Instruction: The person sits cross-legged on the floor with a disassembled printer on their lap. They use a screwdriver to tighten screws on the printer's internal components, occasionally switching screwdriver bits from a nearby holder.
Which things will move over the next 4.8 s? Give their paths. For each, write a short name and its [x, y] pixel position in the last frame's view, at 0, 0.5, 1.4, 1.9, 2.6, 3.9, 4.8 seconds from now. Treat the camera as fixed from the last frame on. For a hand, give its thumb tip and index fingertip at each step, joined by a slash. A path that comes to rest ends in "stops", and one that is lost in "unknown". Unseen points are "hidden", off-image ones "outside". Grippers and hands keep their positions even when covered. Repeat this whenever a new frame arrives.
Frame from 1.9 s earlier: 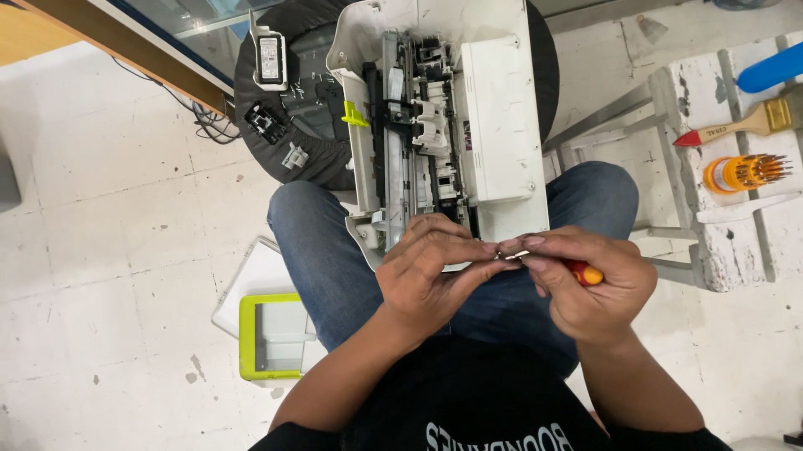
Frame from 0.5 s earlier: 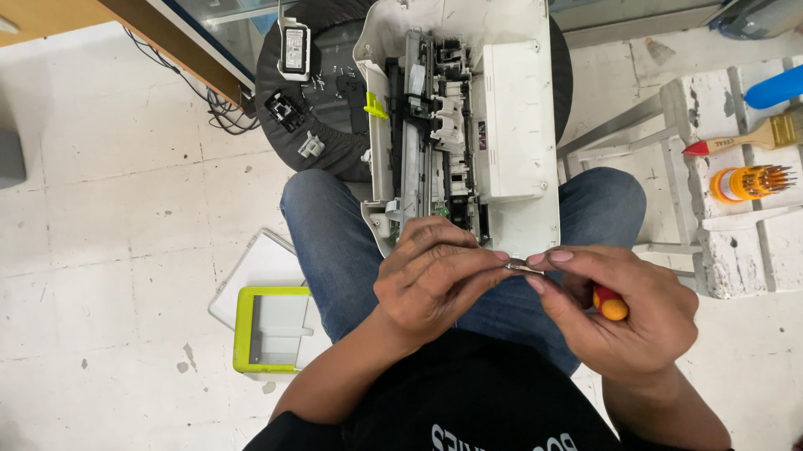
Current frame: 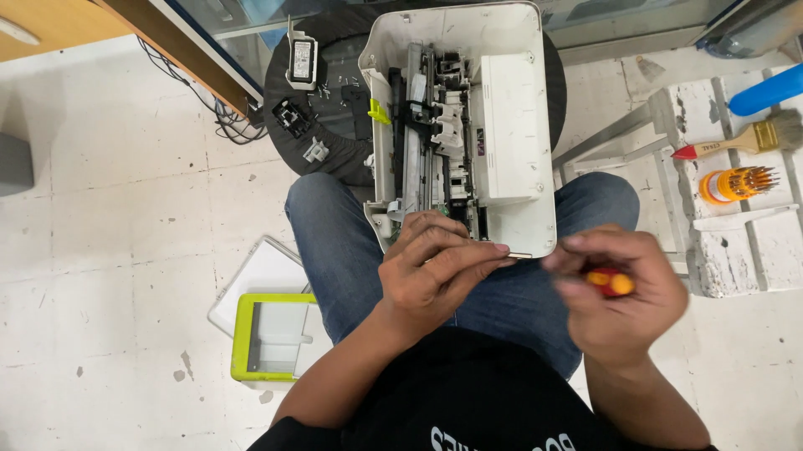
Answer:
red and yellow screwdriver: [609, 282] [620, 282] [611, 260] [604, 269] [580, 242] [496, 229] [493, 237]
small metal screwdriver bit: [517, 256] [540, 277] [517, 262] [503, 267] [500, 248] [469, 236] hidden
left hand: [508, 255]/[498, 246] [530, 278]/[515, 267] [513, 264]/[505, 257] [509, 271]/[481, 248] [504, 260]/[475, 223] [403, 211]/[392, 200] [405, 213]/[396, 202]
right hand: [555, 272]/[578, 244] [794, 283]/[711, 309] [686, 244]/[638, 263] [581, 271]/[600, 235] [555, 240]/[581, 218] [494, 239]/[488, 218] [492, 245]/[486, 225]

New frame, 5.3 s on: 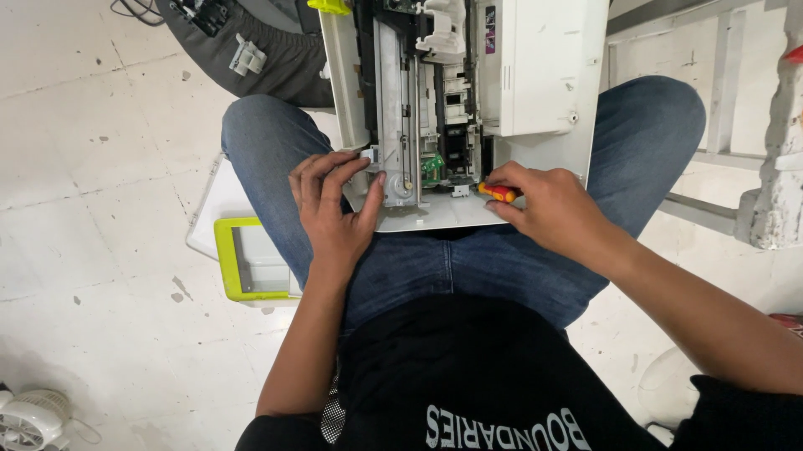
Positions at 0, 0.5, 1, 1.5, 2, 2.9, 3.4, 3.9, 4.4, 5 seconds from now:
right hand: [497, 208]/[491, 181] [495, 209]/[490, 184] [487, 206]/[486, 192] [492, 207]/[491, 196] stops

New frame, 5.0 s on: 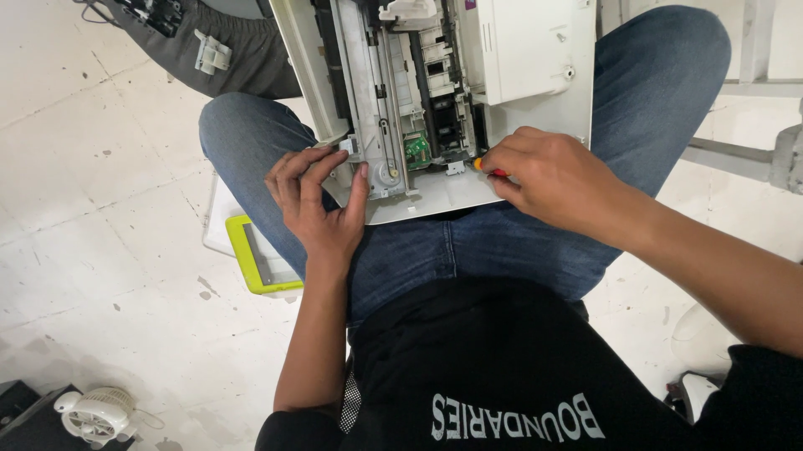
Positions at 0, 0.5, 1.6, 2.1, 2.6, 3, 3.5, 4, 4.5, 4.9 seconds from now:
red and yellow screwdriver: [489, 168] [482, 165] [483, 164] [506, 167] [532, 188] [549, 190] [543, 193] [544, 190] [551, 175] [545, 181]
small metal screwdriver bit: hidden hidden hidden [473, 165] [479, 185] [489, 186] [482, 187] [486, 183] [485, 185] [480, 182]
left hand: [365, 160]/[344, 152] [363, 159]/[345, 153] [364, 161]/[344, 153] [362, 162]/[345, 156] [465, 201]/[471, 146] [483, 191]/[487, 150] [480, 188]/[472, 158] [477, 189]/[470, 147] stops
right hand: [492, 179]/[490, 175] [492, 179]/[486, 175] [499, 178]/[489, 176] [514, 180]/[505, 175] [544, 206]/[553, 201] [563, 212]/[576, 203] [554, 214]/[565, 205] [560, 209]/[560, 200] [541, 190]/[579, 155] [534, 190]/[583, 169]

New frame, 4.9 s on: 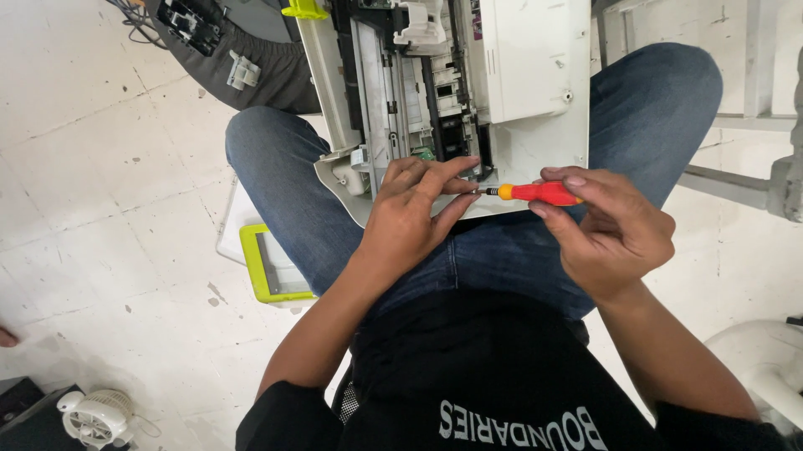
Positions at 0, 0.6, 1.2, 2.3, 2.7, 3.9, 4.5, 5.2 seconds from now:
red and yellow screwdriver: [540, 193] [549, 187] [534, 184] [488, 179] [486, 177] [481, 172] stops
small metal screwdriver bit: [479, 192] [485, 186] [489, 180] [461, 173] [462, 172] hidden hidden hidden
left hand: [475, 196]/[472, 161] [477, 195]/[476, 157] [434, 184]/[407, 153] [289, 160]/[268, 145] stops
right hand: [530, 201]/[573, 182] [541, 197]/[585, 175] [533, 197]/[553, 179] [492, 194]/[488, 187] [489, 194]/[487, 185] [490, 188]/[481, 180] stops

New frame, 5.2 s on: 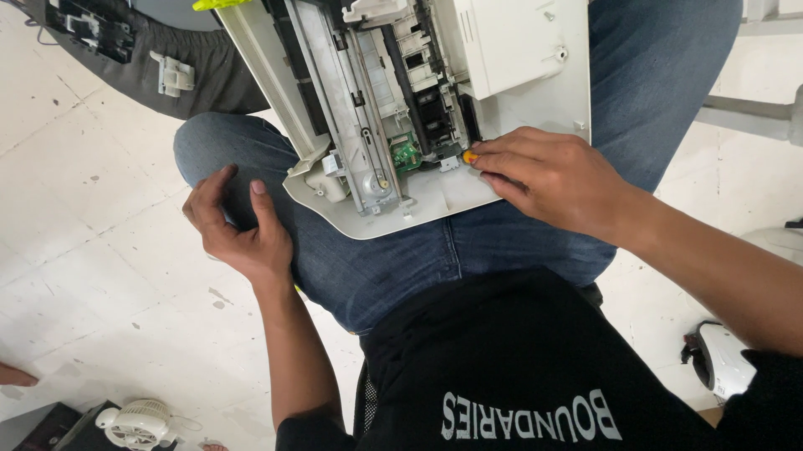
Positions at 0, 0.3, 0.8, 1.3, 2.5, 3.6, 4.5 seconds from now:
left hand: [250, 180]/[225, 171] [252, 181]/[225, 172] [252, 181]/[227, 171] [252, 183]/[226, 173] [452, 193]/[471, 161] [362, 172]/[358, 141] [304, 174]/[287, 149]
right hand: [484, 177]/[472, 166] [483, 181]/[473, 169] [482, 182]/[475, 172] [480, 184]/[476, 174] [472, 190]/[485, 173] [477, 184]/[485, 171] [476, 182]/[490, 175]

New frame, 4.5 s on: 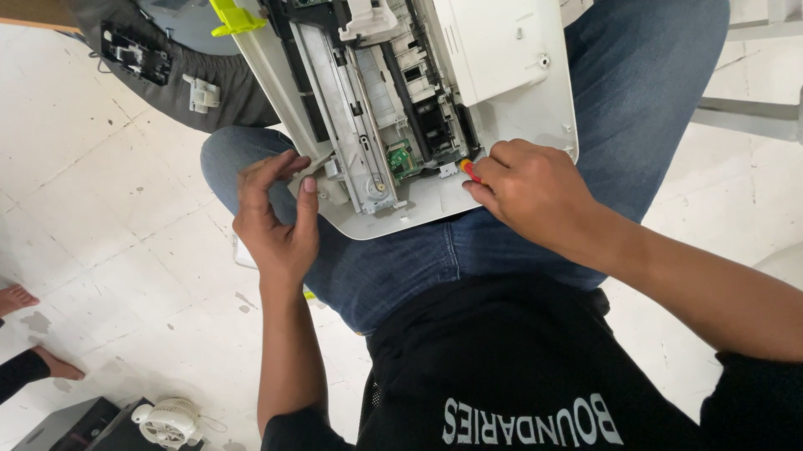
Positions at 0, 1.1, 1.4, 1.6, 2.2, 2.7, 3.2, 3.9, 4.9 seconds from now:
left hand: [305, 177]/[289, 153] [292, 183]/[274, 160] [282, 192]/[263, 169] [271, 199]/[254, 177] [272, 199]/[251, 179] [274, 199]/[250, 178] [276, 199]/[252, 178] [349, 247]/[323, 226] [449, 161]/[476, 122]

